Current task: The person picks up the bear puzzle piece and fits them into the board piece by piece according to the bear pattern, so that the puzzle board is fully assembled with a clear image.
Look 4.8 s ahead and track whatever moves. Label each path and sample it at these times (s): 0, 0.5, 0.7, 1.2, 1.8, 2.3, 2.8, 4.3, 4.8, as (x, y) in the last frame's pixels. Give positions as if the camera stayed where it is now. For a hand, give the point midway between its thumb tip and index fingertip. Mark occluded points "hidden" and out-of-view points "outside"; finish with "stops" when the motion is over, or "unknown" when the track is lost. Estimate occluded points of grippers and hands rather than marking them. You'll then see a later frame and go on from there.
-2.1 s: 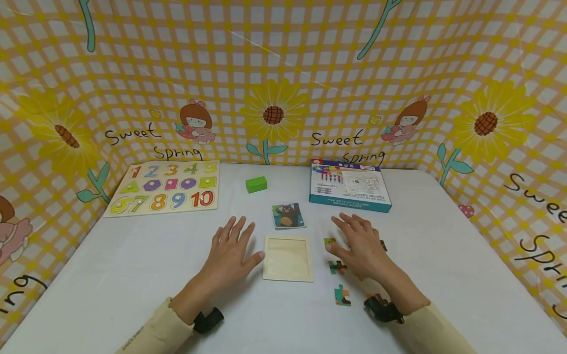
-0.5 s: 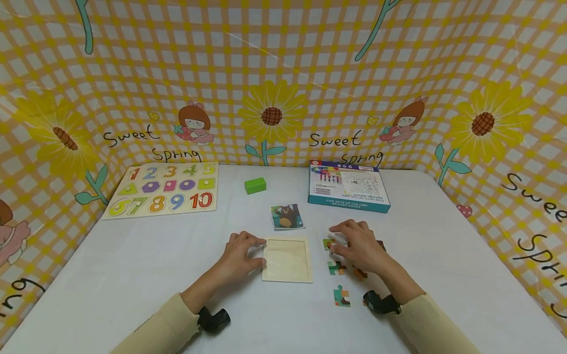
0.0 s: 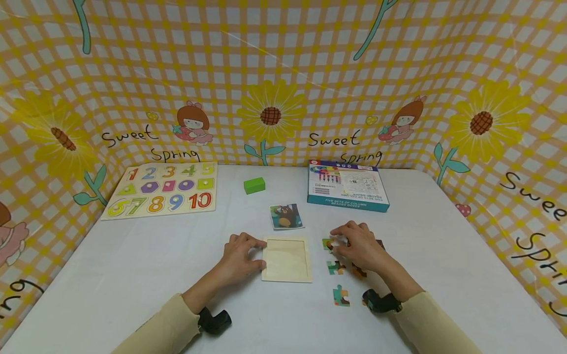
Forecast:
lime-green corner puzzle piece: (328, 244) (328, 244) (328, 244) (328, 244) (326, 242) (316, 240) (297, 238) (273, 246) (273, 246)
right hand: (347, 241) (347, 243) (347, 243) (347, 244) (345, 242) (335, 239) (317, 238) (293, 244) (292, 245)

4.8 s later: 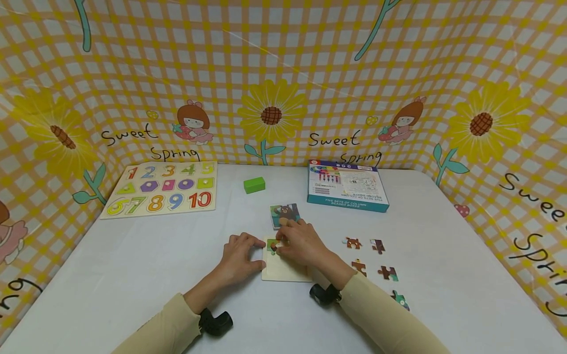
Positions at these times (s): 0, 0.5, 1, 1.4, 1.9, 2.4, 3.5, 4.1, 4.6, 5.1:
right hand: (292, 245) (292, 244) (294, 244) (309, 239) (340, 235) (361, 236) (370, 243) (370, 243) (369, 242) (365, 237)

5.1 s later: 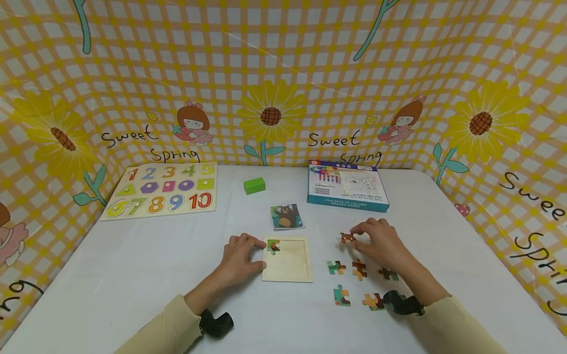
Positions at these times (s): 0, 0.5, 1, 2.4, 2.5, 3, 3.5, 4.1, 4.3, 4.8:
brown bear-face puzzle piece: (347, 238) (329, 239) (308, 240) (287, 244) stops
right hand: (365, 237) (348, 240) (327, 241) (306, 243) stops

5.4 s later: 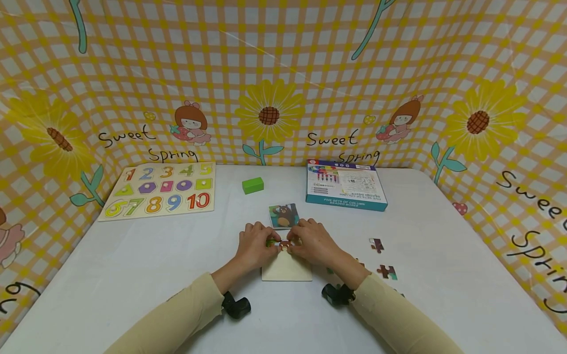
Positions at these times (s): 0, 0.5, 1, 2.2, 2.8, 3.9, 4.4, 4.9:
right hand: (303, 245) (303, 244) (311, 236) (383, 235) (392, 242) (394, 245) (394, 244) (391, 237)

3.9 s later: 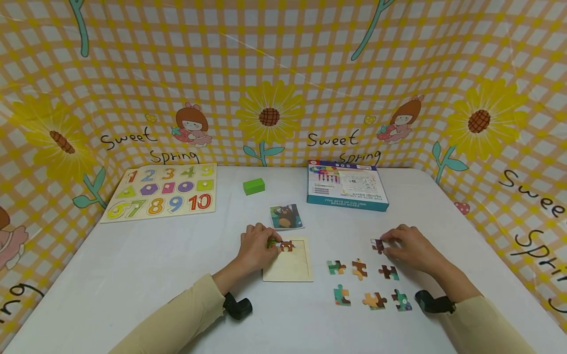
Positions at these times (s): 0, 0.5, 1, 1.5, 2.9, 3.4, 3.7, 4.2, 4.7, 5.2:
dark purple and white corner puzzle piece: (377, 245) (378, 245) (374, 237) (351, 234) (300, 243) stops
left hand: (295, 244) (295, 244) (294, 244) (295, 244) (295, 244) (295, 245) (295, 245) (295, 245) (306, 243) (308, 244)
right hand: (395, 245) (396, 244) (392, 237) (370, 234) (319, 243) stops

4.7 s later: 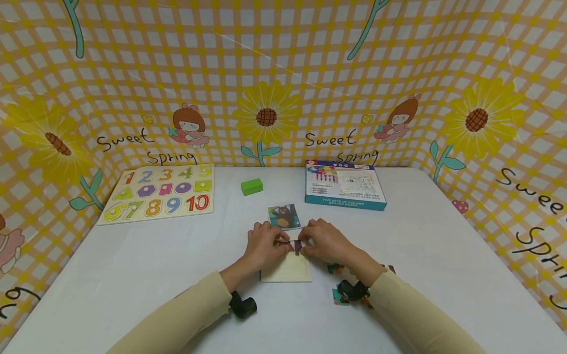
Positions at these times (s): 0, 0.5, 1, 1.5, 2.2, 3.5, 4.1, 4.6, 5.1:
left hand: (304, 243) (306, 244) (306, 244) (304, 244) (281, 254) stops
right hand: (315, 246) (315, 246) (315, 246) (315, 246) (316, 246) (332, 244) (349, 260) (352, 265) (352, 266)

